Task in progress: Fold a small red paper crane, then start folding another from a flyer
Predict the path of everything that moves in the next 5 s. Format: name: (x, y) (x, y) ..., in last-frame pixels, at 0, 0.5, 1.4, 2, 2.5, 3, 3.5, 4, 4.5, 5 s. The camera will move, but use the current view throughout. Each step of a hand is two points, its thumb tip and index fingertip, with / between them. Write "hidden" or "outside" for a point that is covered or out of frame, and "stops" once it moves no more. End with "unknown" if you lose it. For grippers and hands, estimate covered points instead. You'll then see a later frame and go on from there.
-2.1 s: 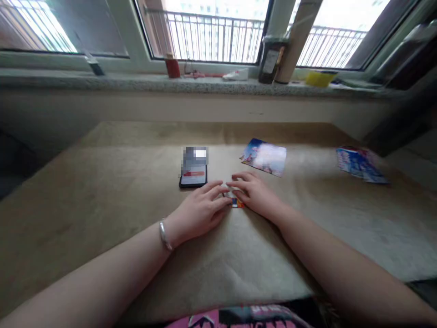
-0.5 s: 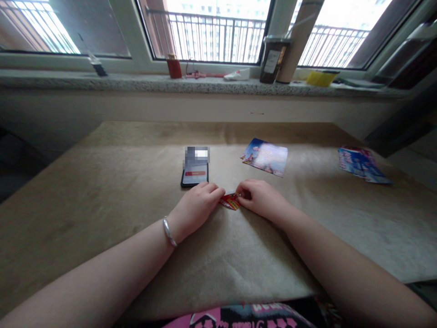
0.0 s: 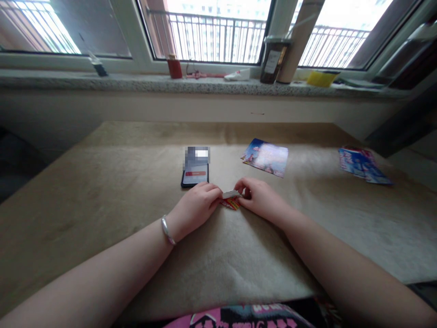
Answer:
left hand: (220, 199)/(222, 201) (218, 199)/(223, 199) (223, 202)/(221, 203) (209, 200)/(208, 204) (209, 199)/(206, 202) (221, 204)/(219, 205) (222, 203)/(219, 206) (222, 203)/(220, 204) (218, 197)/(220, 197) (222, 200)/(225, 198)
right hand: (241, 199)/(236, 194) (233, 199)/(234, 201) (233, 202)/(237, 204) (242, 203)/(242, 204) (243, 203)/(243, 203) (241, 201)/(242, 203) (233, 203)/(234, 203) (233, 204)/(236, 204) (240, 201)/(235, 202) (235, 197)/(233, 197)

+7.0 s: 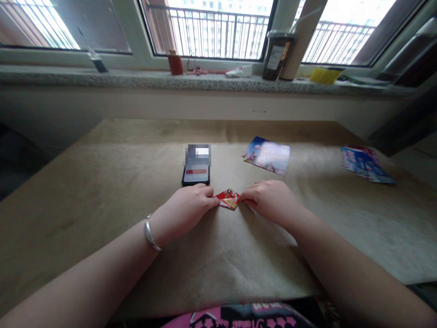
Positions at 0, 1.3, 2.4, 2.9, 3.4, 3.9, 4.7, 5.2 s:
red and white folded flyer paper: (228, 199) (224, 194) (218, 205) (220, 200) (225, 193) (227, 190) (231, 187) (234, 187)
left hand: (211, 204)/(217, 207) (214, 203)/(215, 196) (217, 189)/(217, 196) (223, 193)/(221, 200) (226, 202)/(227, 209) (225, 199)/(227, 207) (221, 198)/(225, 189) (229, 216)/(239, 204)
right hand: (247, 199)/(240, 202) (237, 198)/(237, 200) (227, 207)/(225, 210) (228, 203)/(227, 206) (228, 200)/(225, 202) (227, 203)/(222, 203) (233, 190)/(237, 197) (235, 195)/(232, 178)

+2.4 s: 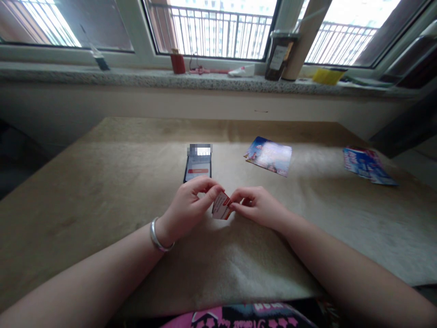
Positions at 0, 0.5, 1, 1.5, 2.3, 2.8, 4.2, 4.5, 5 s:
red and white folded flyer paper: (221, 205) (223, 200) (228, 193) (230, 189) (234, 187) (237, 187) stops
left hand: (221, 189)/(221, 196) (226, 193)/(224, 200) (229, 202)/(230, 208) (228, 199)/(230, 207) (224, 198)/(227, 189) (232, 216)/(241, 204) (231, 218)/(245, 202) (233, 219)/(243, 198) (241, 212)/(232, 185)
right hand: (230, 207)/(228, 210) (231, 203)/(230, 206) (231, 200)/(228, 202) (230, 203)/(225, 203) (236, 190)/(240, 197) (237, 195)/(235, 178) (234, 170)/(238, 171) (240, 180)/(239, 176) (242, 183)/(242, 180)

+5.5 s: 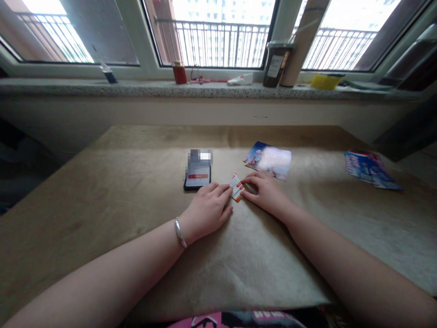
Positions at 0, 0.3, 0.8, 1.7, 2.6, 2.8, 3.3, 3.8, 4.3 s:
red and white folded flyer paper: (236, 189) (236, 188) (238, 188) (235, 194) (236, 196) stops
left hand: (232, 208)/(234, 190) (229, 201)/(237, 194) (230, 199)/(237, 198) (227, 199)/(237, 180) (229, 200)/(235, 199) (228, 201)/(235, 198) (223, 201)/(227, 202) (228, 202)/(231, 199) (230, 202)/(229, 201)
right hand: (241, 192)/(241, 184) (242, 192)/(241, 182) (244, 192)/(244, 183) (241, 196)/(240, 196) (244, 197)/(238, 199) (242, 198)/(237, 200) (248, 198)/(243, 200) (248, 196)/(241, 199) (251, 193)/(248, 196)

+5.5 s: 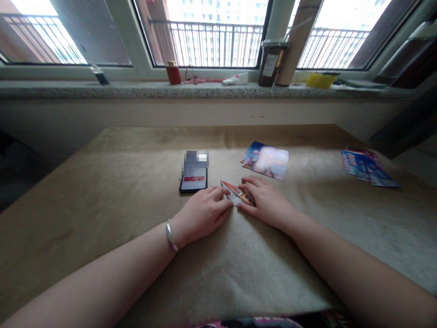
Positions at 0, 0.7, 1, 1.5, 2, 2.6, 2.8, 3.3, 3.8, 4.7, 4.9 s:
left hand: (228, 209)/(234, 207) (225, 210)/(237, 194) (226, 210)/(239, 193) (231, 212)/(240, 208) (228, 208)/(234, 203) (225, 209)/(237, 202) (227, 209)/(237, 202) (227, 209)/(238, 201) stops
right hand: (239, 205)/(239, 189) (245, 193)/(241, 183) (247, 195)/(241, 194) (245, 197)/(239, 198) (242, 197)/(239, 188) (241, 197)/(239, 186) (241, 197)/(239, 185) (241, 197)/(241, 188) (244, 195)/(245, 192) (243, 194)/(242, 190) (242, 194)/(238, 186)

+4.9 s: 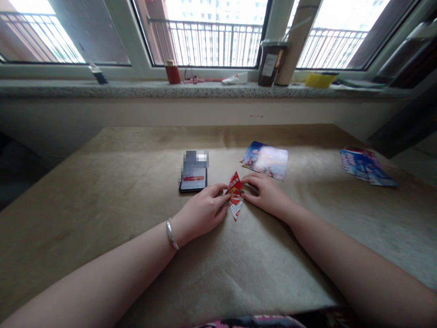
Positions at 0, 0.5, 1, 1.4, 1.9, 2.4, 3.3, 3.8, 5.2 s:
red and white folded flyer paper: (235, 196) (235, 197) (232, 203) (231, 201) (231, 201) (231, 201) (233, 204) (231, 205) (229, 202)
left hand: (227, 206)/(236, 198) (225, 204)/(235, 199) (226, 203)/(230, 201) (225, 201)/(230, 203) (223, 204)/(232, 202) (225, 204)/(229, 203) (226, 202)/(228, 203) (226, 205)/(231, 205) (220, 206)/(219, 208)
right hand: (242, 194)/(238, 186) (243, 197)/(238, 198) (237, 201)/(235, 201) (236, 199)/(233, 200) (237, 202)/(233, 204) (237, 203)/(234, 203) (238, 197)/(236, 199) (238, 201)/(236, 205) (237, 207)/(238, 208)

